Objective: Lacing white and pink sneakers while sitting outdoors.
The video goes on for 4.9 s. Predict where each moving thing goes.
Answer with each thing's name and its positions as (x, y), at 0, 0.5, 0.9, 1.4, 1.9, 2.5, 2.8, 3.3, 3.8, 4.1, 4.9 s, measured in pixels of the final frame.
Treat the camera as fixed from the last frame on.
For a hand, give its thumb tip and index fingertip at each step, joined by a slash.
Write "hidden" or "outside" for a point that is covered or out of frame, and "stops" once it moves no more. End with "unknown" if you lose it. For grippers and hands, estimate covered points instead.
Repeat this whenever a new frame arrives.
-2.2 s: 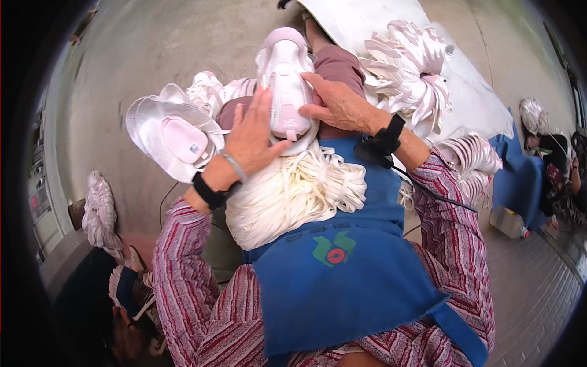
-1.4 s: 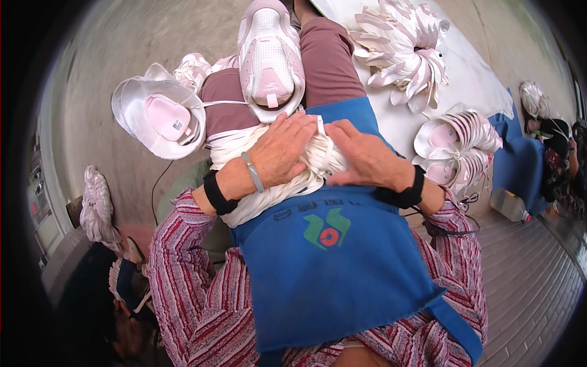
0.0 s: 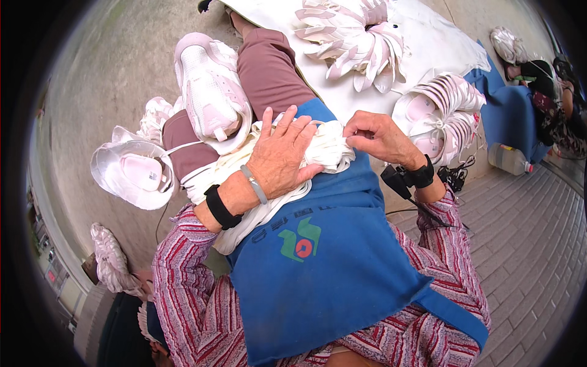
flat white shoelace: (347, 138) (355, 117) (409, 119) (257, 53) (212, 103) (294, 78) (286, 76) (284, 77) (129, 63) (157, 89) (188, 135)
left hand: (316, 167)/(313, 125) (317, 163)/(311, 120) (329, 167)/(321, 127) (254, 100)/(236, 47) (181, 80)/(202, 85) (153, 82)/(165, 89) (148, 84)/(160, 91) (130, 92)/(143, 95) (122, 100)/(122, 93) (147, 106)/(153, 100) (155, 97)/(161, 87)
right hand: (352, 141)/(351, 138) (360, 116)/(358, 116) (483, 93)/(485, 98) (277, 36)/(270, 36) (229, 149)/(202, 104) (373, 68)/(372, 76) (374, 64)/(375, 72) (374, 74)/(377, 79) (444, 29)/(467, 24) (512, 37)/(533, 56) (423, 10)/(419, 4)

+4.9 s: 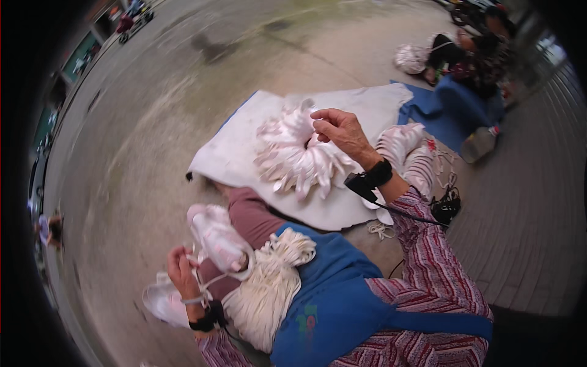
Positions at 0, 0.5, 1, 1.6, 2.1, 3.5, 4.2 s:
flat white shoelace: (216, 278) (178, 276) (229, 271) (199, 248) (224, 263) (205, 261) (236, 260)
left hand: (182, 253)/(184, 246) (168, 309)/(155, 304) (221, 314)/(220, 314) (199, 274)/(192, 267) (227, 267)/(232, 268) (206, 264)/(204, 261) (227, 268)/(220, 272)
right hand: (318, 124)/(316, 118) (199, 272)/(210, 294) (219, 209)/(217, 219) (196, 236)/(198, 246) (203, 246)/(207, 255) (211, 254)/(209, 248) (233, 244)/(234, 233)

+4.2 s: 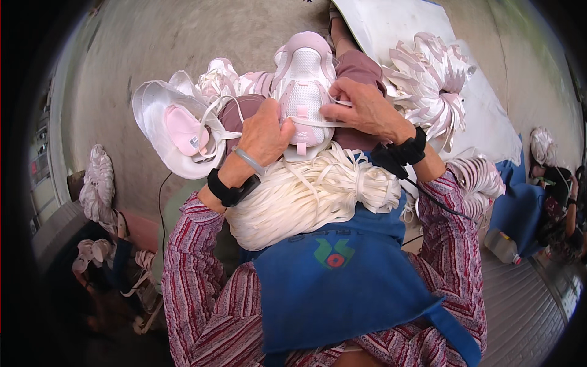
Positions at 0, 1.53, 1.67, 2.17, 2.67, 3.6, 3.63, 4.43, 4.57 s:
left hand: (290, 121)/(275, 117) (302, 91)/(301, 82) (303, 90)/(303, 82) (301, 87)/(302, 81) (301, 86)/(301, 80) (296, 92)/(294, 82) stops
right hand: (328, 105)/(334, 95) (329, 90)/(329, 87) (327, 87)/(327, 84) (325, 89)/(327, 84) (323, 88)/(326, 82) stops

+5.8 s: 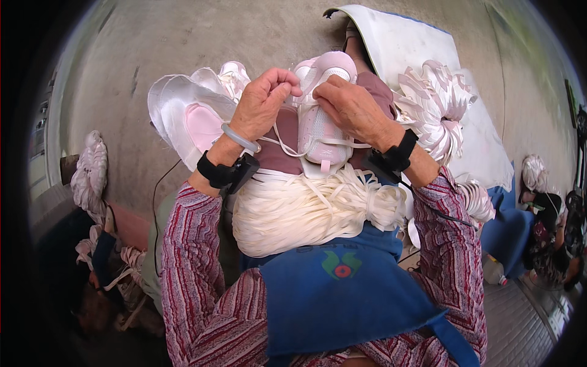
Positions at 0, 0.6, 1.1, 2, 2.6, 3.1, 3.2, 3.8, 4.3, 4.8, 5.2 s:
white and pink sneaker upper: (324, 115) (329, 107) (316, 126) (313, 128) (344, 122) stops
flat white shoelace: (307, 145) (284, 134) (322, 112) (310, 141) (190, 71) (177, 104) (177, 107) (385, 99) (372, 100) (373, 157) (332, 103)
left hand: (292, 86)/(296, 80) (283, 75)/(287, 80) (302, 60)/(309, 63) (317, 81)/(333, 76) unknown
right hand: (319, 106)/(316, 94) (320, 105)/(321, 101) (331, 65)/(319, 71) (328, 75)/(321, 71) (379, 100)/(373, 101) (364, 115)/(359, 115) (371, 107)/(366, 108) (380, 112)/(380, 85) (386, 105)/(372, 94) (561, 148)/(556, 130) (497, 119)/(492, 108)

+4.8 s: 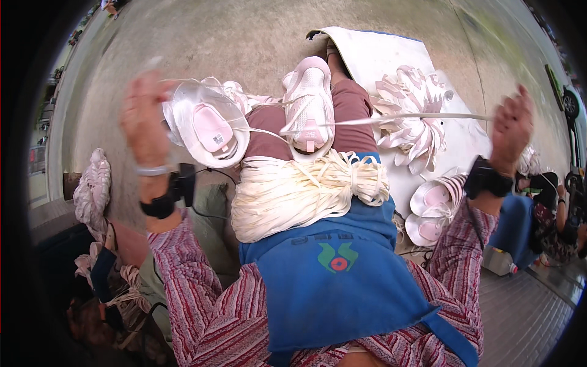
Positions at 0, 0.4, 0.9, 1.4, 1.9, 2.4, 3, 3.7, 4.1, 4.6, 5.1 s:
flat white shoelace: (335, 124) (302, 94) (306, 101) (306, 102) (308, 101) stops
left hand: (151, 81)/(158, 73) (127, 108)/(133, 100) (290, 108)/(290, 98) (290, 107)/(290, 102) (291, 105)/(288, 103) (291, 105)/(289, 105) (280, 106)/(284, 104) (290, 98)/(286, 100) (289, 99)/(287, 100) (297, 101)/(294, 98) (293, 103)/(292, 101)
right hand: (526, 99)/(517, 86) (461, 95)/(455, 87) (323, 104)/(325, 100) (320, 106)/(324, 101) (337, 101)/(335, 96) (329, 106)/(327, 97) (343, 107)/(337, 99) (328, 103)/(331, 103) (330, 99)/(332, 105) (327, 98)/(332, 106) (330, 104)/(331, 97)

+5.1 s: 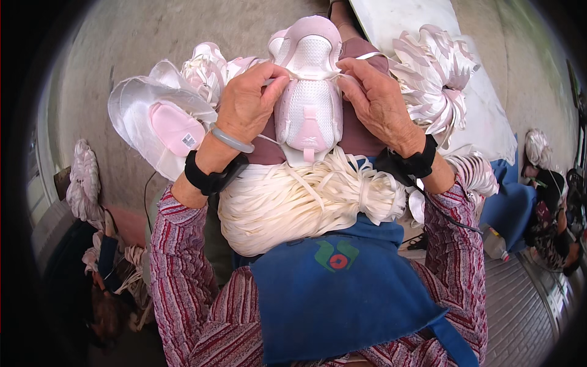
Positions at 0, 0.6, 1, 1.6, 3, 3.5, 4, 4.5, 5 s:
flat white shoelace: (312, 78) (313, 77) (315, 77) (331, 83) (320, 79) (345, 70) (301, 78) (298, 83) (315, 74)
left hand: (285, 80)/(283, 76) (291, 75)/(284, 73) (300, 90)/(292, 66) (323, 87)/(308, 55) (306, 90)/(306, 82) (294, 99)/(291, 67) (280, 88)/(282, 61) (283, 91)/(294, 73) (298, 116)/(290, 84)
right hand: (340, 84)/(342, 71) (341, 74)/(340, 76) (338, 102)/(342, 73) (341, 96)/(345, 87) (338, 96)/(336, 76) (305, 126)/(306, 120) (303, 89)/(311, 82) (298, 93)/(312, 87) (348, 88)/(350, 94)

